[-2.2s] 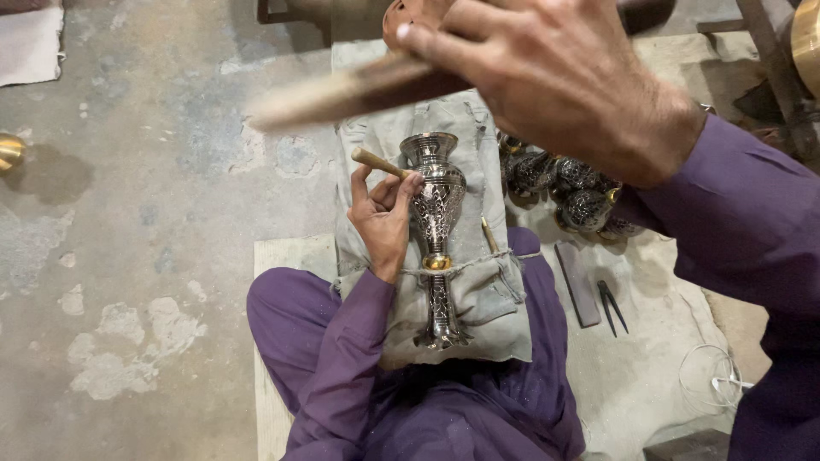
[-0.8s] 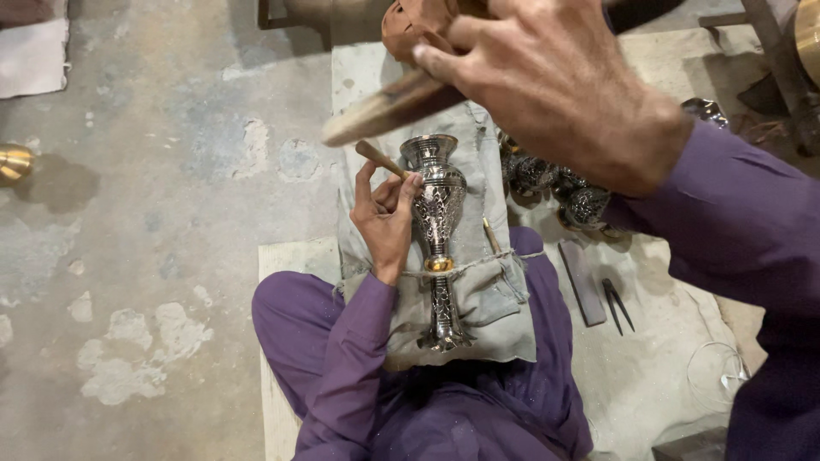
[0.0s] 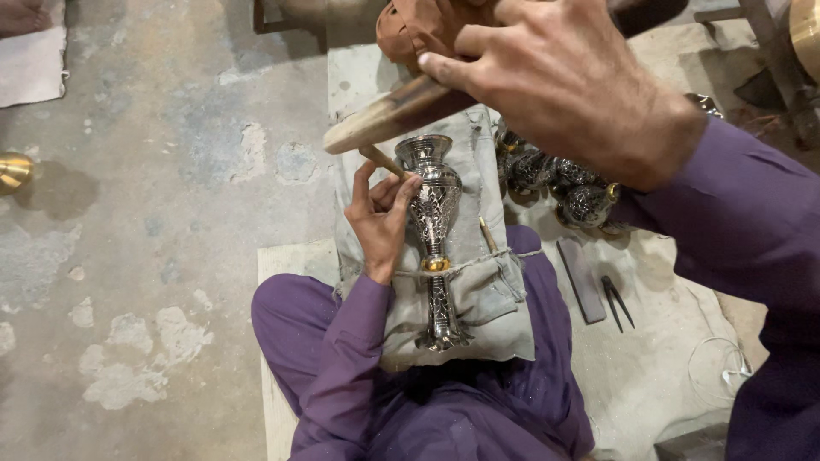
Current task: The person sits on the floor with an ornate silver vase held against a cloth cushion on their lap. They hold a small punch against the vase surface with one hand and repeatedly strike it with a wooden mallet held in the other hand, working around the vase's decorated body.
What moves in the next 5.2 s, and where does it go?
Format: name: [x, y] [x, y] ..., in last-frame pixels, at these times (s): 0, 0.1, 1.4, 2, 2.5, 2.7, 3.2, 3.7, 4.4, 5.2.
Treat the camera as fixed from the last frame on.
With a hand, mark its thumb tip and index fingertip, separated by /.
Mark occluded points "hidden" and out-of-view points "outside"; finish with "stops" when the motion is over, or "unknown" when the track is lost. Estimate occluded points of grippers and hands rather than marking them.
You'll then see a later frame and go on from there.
wooden mallet stick: [500, 73] [450, 71] [507, 111] [495, 116] [501, 123] [504, 91] [509, 94] [517, 97] [522, 96] [527, 143]
small engraving punch: [388, 163] [390, 159] [413, 160] [415, 160] [407, 154] [407, 154] [409, 151] [411, 150] [414, 150] [420, 153]
left hand: [410, 180]/[383, 159] [410, 178]/[389, 155] [412, 187]/[412, 146] [413, 188]/[415, 148] [409, 180]/[406, 141] [411, 182]/[405, 144] [412, 181]/[406, 143] [413, 178]/[408, 138] [410, 178]/[408, 139] [416, 183]/[414, 143]
right hand: [472, 65]/[428, 46] [484, 64]/[430, 34] [514, 192]/[521, 152] [536, 138]/[530, 95] [540, 140]/[528, 93] [545, 144]/[538, 79] [556, 136]/[550, 83] [560, 146]/[553, 86] [566, 150]/[566, 91] [565, 166]/[548, 122]

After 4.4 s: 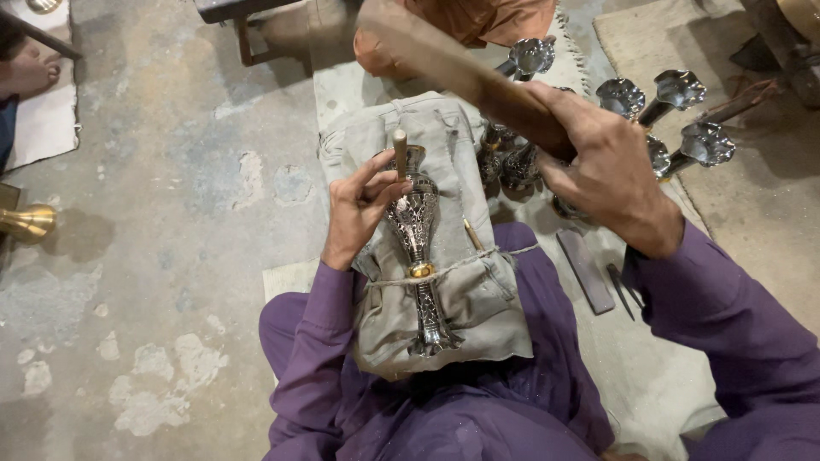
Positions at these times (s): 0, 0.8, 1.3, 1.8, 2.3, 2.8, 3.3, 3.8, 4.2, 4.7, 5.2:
wooden mallet stick: [493, 95] [508, 139] [527, 212] [526, 198] [539, 163] [536, 164] [541, 175] [553, 177] [538, 187] [539, 188] [537, 195]
small engraving punch: [401, 159] [407, 162] [433, 162] [431, 159] [429, 160] [430, 163] [432, 165] [434, 165] [437, 164] [437, 164] [436, 158]
left hand: [401, 187]/[394, 149] [406, 190]/[399, 152] [420, 189]/[427, 149] [421, 189]/[428, 145] [418, 190]/[423, 149] [417, 191]/[426, 150] [417, 193]/[429, 154] [417, 193]/[433, 154] [418, 195]/[436, 152] [418, 193]/[436, 152] [421, 188]/[434, 145]
right hand: [545, 142]/[535, 84] [550, 157]/[526, 116] [479, 281]/[482, 253] [538, 224]/[533, 179] [563, 206]/[555, 141] [562, 199]/[563, 149] [566, 207]/[569, 156] [568, 212]/[577, 157] [561, 228]/[559, 173] [561, 218]/[556, 172] [534, 215]/[531, 169]

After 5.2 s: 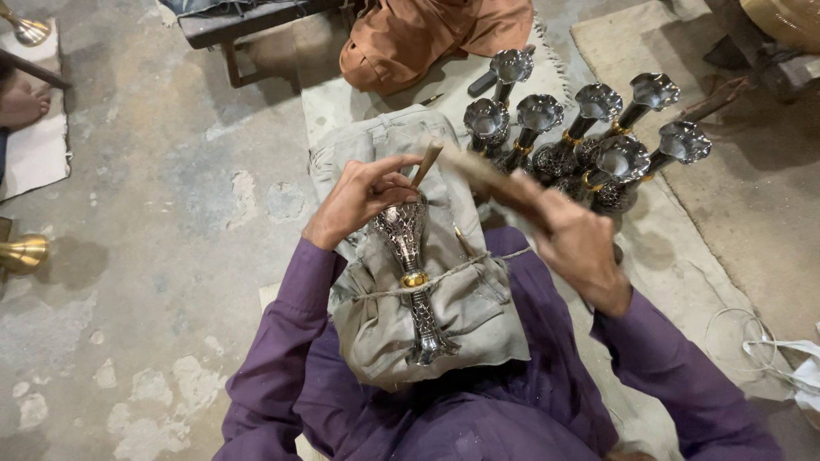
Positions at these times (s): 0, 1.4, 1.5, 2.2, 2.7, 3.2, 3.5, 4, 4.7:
wooden mallet stick: [525, 199] [519, 146] [520, 175] [522, 181] [525, 182] [526, 183] [541, 175] [545, 181] [527, 162]
small engraving punch: [424, 168] [410, 181] [410, 182] [415, 181] [417, 182] [420, 181] [421, 180] [423, 178] [407, 169]
left hand: [412, 197]/[422, 155] [406, 204]/[406, 167] [404, 204]/[405, 168] [408, 207]/[410, 170] [409, 205]/[412, 170] [409, 206]/[414, 168] [409, 205]/[416, 168] [408, 204]/[417, 165] [405, 200]/[401, 162]
right hand: [524, 218]/[518, 174] [542, 191]/[544, 134] [544, 190]/[525, 148] [545, 197]/[533, 157] [543, 197]/[542, 160] [548, 196]/[546, 162] [556, 197]/[556, 158] [551, 203]/[558, 166] [557, 193]/[541, 147]

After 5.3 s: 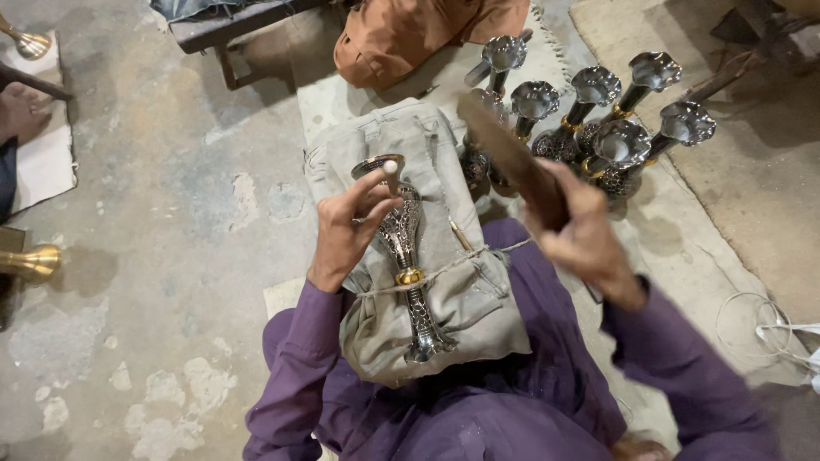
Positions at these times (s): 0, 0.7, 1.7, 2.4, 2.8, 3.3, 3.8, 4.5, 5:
wooden mallet stick: [528, 179] [511, 171] [516, 171] [523, 178] [496, 181] [502, 179] [502, 178] [495, 158] [503, 183]
small engraving punch: [391, 182] [410, 192] [414, 194] [417, 196] [418, 195] [419, 192] [408, 194] [403, 189] [401, 181]
left hand: [394, 202]/[388, 166] [403, 208]/[403, 178] [407, 213]/[407, 182] [407, 215]/[411, 183] [408, 216]/[413, 182] [410, 213]/[416, 179] [402, 205]/[405, 172] [398, 207]/[397, 173] [401, 202]/[392, 167]
right hand: [523, 215]/[517, 169] [511, 202]/[522, 173] [517, 196]/[517, 166] [520, 198]/[522, 171] [522, 200]/[521, 176] [529, 203]/[524, 173] [536, 208]/[525, 172] [512, 175]/[510, 136] [517, 206]/[497, 162]

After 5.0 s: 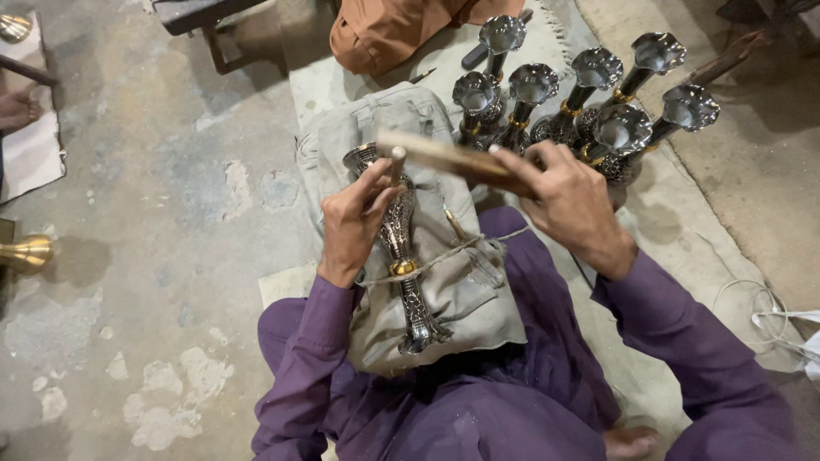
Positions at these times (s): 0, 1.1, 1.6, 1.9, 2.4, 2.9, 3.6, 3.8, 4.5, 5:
wooden mallet stick: [500, 170] [484, 126] [489, 125] [494, 149] [498, 148] [504, 150] [524, 143] [521, 155] [512, 140] [496, 116]
left hand: [396, 190]/[387, 154] [392, 191]/[381, 158] [395, 191]/[386, 159] [395, 191]/[390, 158] [394, 191]/[389, 156] [394, 190]/[394, 152] [395, 188]/[391, 153] [390, 185]/[378, 148] [392, 180]/[379, 146] [390, 184]/[371, 151]
right hand: [514, 194]/[494, 149] [513, 155]/[497, 107] [520, 156]/[505, 118] [527, 159]/[512, 119] [530, 158]/[519, 118] [533, 148]/[520, 118] [539, 172]/[526, 117] [543, 165]/[521, 126] [539, 156]/[521, 118] [521, 143]/[512, 98]

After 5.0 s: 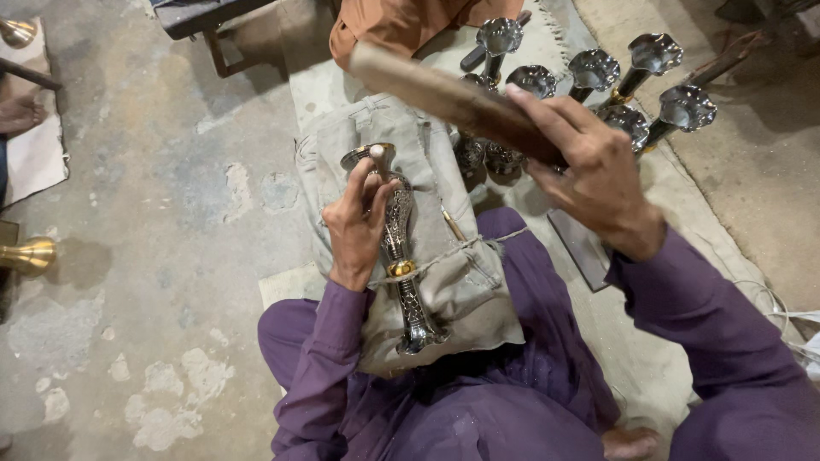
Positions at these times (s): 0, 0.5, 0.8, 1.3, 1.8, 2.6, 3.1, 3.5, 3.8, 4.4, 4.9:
wooden mallet stick: [493, 118] [499, 136] [511, 137] [512, 137] [509, 136] [511, 108] [528, 134] [536, 213] [487, 157] [507, 138] [499, 116]
right hand: [518, 144]/[509, 99] [522, 145]/[510, 103] [526, 144]/[505, 113] [526, 147]/[512, 113] [524, 145]/[518, 109] [531, 147]/[519, 102] [544, 134]/[516, 108] [468, 267]/[471, 246] [496, 213]/[500, 178] [533, 145]/[510, 105] [523, 126]/[509, 89]

